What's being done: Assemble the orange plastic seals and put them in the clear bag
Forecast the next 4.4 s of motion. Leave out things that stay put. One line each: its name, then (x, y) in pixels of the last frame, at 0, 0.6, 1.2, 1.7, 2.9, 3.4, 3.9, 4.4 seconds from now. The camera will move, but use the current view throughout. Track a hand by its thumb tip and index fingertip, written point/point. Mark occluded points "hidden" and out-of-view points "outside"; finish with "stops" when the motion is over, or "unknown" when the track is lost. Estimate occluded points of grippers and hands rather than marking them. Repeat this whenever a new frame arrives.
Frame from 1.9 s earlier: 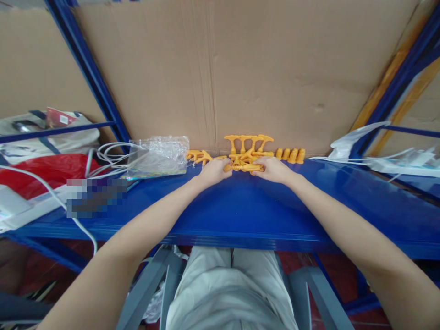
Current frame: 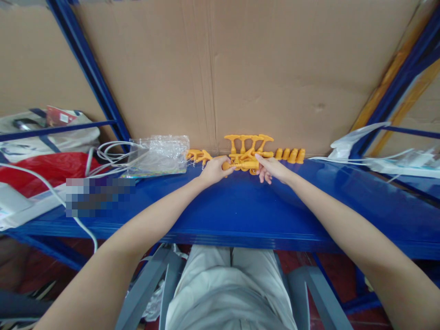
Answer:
orange T-shaped corkscrew handle: (227, 166) (227, 167) (227, 166) (227, 166) (228, 167) (228, 166) (258, 141) (264, 154)
orange plastic sleeve: (250, 165) (250, 166) (249, 166) (251, 164) (250, 166) (251, 166) (269, 148) (275, 157)
left hand: (233, 168)/(230, 166) (234, 168)/(230, 166) (234, 168)/(231, 167) (235, 168)/(230, 166) (236, 168)/(231, 166) (236, 168)/(231, 166) (217, 159)/(218, 146) (205, 164)/(205, 162)
right hand: (252, 152)/(257, 172) (251, 159)/(258, 169) (249, 165)/(256, 170) (251, 169)/(255, 165) (251, 163)/(257, 173) (250, 157)/(255, 171) (267, 145)/(271, 148) (267, 157)/(272, 153)

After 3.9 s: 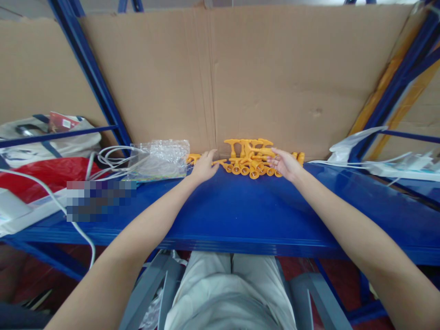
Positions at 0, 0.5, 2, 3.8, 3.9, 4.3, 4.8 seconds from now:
orange T-shaped corkscrew handle: (257, 145) (264, 158) hidden hidden hidden hidden hidden
orange plastic sleeve: (269, 152) (275, 161) hidden hidden hidden hidden hidden
orange T-shaped corkscrew handle: hidden (199, 160) (211, 172) (218, 169) (219, 169) (223, 168) (224, 170)
orange plastic sleeve: hidden hidden hidden (291, 165) (290, 166) (269, 160) (259, 165)
left hand: (217, 163)/(217, 150) (205, 168)/(205, 166) (213, 162)/(210, 161) (220, 174)/(220, 171) (220, 173)/(220, 168) (224, 174)/(224, 165) (225, 175)/(225, 168)
right hand: (267, 149)/(270, 152) (267, 161)/(272, 156) (272, 157)/(272, 150) (283, 169)/(288, 169) (283, 169)/(288, 167) (271, 163)/(265, 158) (261, 168)/(256, 162)

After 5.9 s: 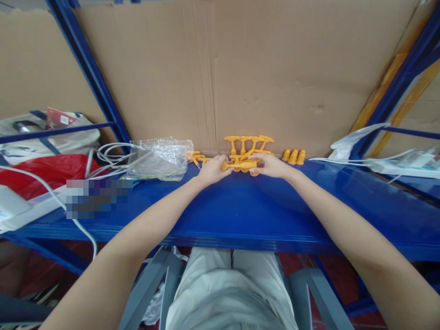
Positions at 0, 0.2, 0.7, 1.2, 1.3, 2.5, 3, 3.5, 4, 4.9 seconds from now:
orange T-shaped corkscrew handle: (225, 166) (224, 166) (224, 166) (224, 166) (224, 166) (224, 166) (225, 165) (225, 165) (224, 164) (231, 152)
orange plastic sleeve: (249, 165) (248, 165) (246, 165) (246, 165) (246, 166) (246, 165) (246, 163) (246, 165) (247, 162) (253, 153)
left hand: (231, 169)/(228, 163) (231, 168)/(227, 164) (231, 168)/(226, 164) (231, 169)/(226, 165) (231, 168)/(226, 164) (231, 169)/(226, 165) (232, 168)/(226, 165) (232, 168)/(227, 164) (233, 168)/(226, 165) (230, 160)/(228, 147)
right hand: (248, 170)/(244, 162) (251, 171)/(248, 160) (247, 158)/(252, 172) (246, 169)/(252, 168) (246, 167)/(253, 170) (247, 164)/(251, 167) (247, 166)/(251, 168) (247, 161)/(251, 169) (248, 168)/(249, 160) (255, 152)/(258, 152)

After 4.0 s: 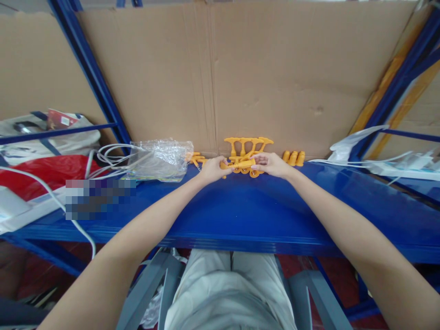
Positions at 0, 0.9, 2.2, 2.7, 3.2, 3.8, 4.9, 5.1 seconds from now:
orange T-shaped corkscrew handle: (224, 165) (230, 153) (272, 159) hidden hidden hidden hidden hidden
orange plastic sleeve: (247, 163) (252, 155) (282, 170) (282, 170) hidden hidden hidden hidden
orange T-shaped corkscrew handle: hidden hidden hidden hidden (200, 161) (203, 157) (213, 170) (214, 170)
left hand: (232, 169)/(226, 167) (230, 162)/(228, 148) (201, 170)/(207, 166) (201, 171)/(209, 167) (202, 168)/(207, 166) (203, 156)/(205, 157) (218, 169)/(216, 168) (217, 171)/(217, 168)
right hand: (248, 169)/(248, 162) (254, 153)/(258, 154) (271, 161)/(275, 168) (268, 170)/(272, 165) (276, 172)/(273, 165) (276, 166)/(273, 159) (283, 164)/(276, 160) (277, 167)/(271, 161)

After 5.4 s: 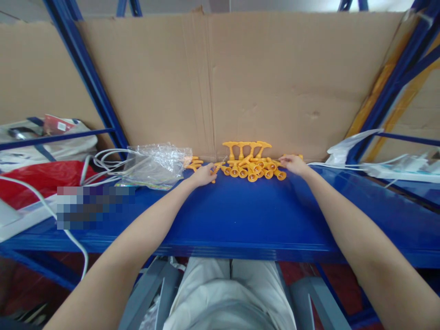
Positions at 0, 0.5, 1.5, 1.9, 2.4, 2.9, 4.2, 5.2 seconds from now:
orange T-shaped corkscrew handle: (212, 174) (213, 175) (214, 167) (222, 169) (222, 171) (225, 171) (226, 173) (224, 170)
orange plastic sleeve: hidden hidden hidden (264, 164) (260, 168) (251, 169) stops
left hand: (215, 175)/(215, 172) (213, 176)/(212, 174) (218, 168)/(218, 165) (225, 172)/(226, 168) (224, 174)/(226, 170) (229, 174)/(229, 172) (231, 176)/(230, 177) (229, 172)/(226, 168)
right hand: (282, 162)/(276, 160) (290, 164)/(291, 159) unknown

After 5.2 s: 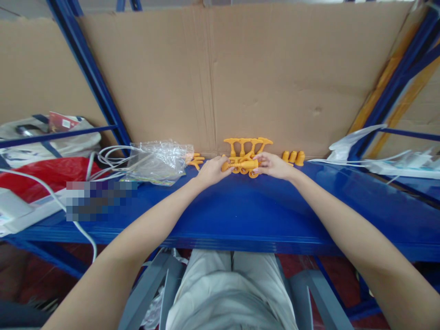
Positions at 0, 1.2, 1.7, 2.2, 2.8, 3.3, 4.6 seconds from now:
orange T-shaped corkscrew handle: (225, 166) (226, 166) (226, 167) (224, 166) (249, 156) (246, 158) hidden
orange plastic sleeve: (250, 164) (249, 164) (249, 167) (247, 165) (260, 159) hidden hidden
orange T-shaped corkscrew handle: hidden hidden hidden hidden (197, 162) (200, 166) (211, 171)
left hand: (231, 168)/(228, 164) (232, 167)/(228, 164) (232, 168)/(229, 165) (231, 167)/(229, 162) (201, 170)/(206, 168) (202, 171)/(208, 170) (211, 172)/(216, 174)
right hand: (251, 170)/(251, 162) (249, 157)/(253, 173) (249, 156)/(253, 176) (248, 165)/(251, 166) (255, 153)/(258, 162) (240, 158)/(250, 159) (285, 159)/(285, 153)

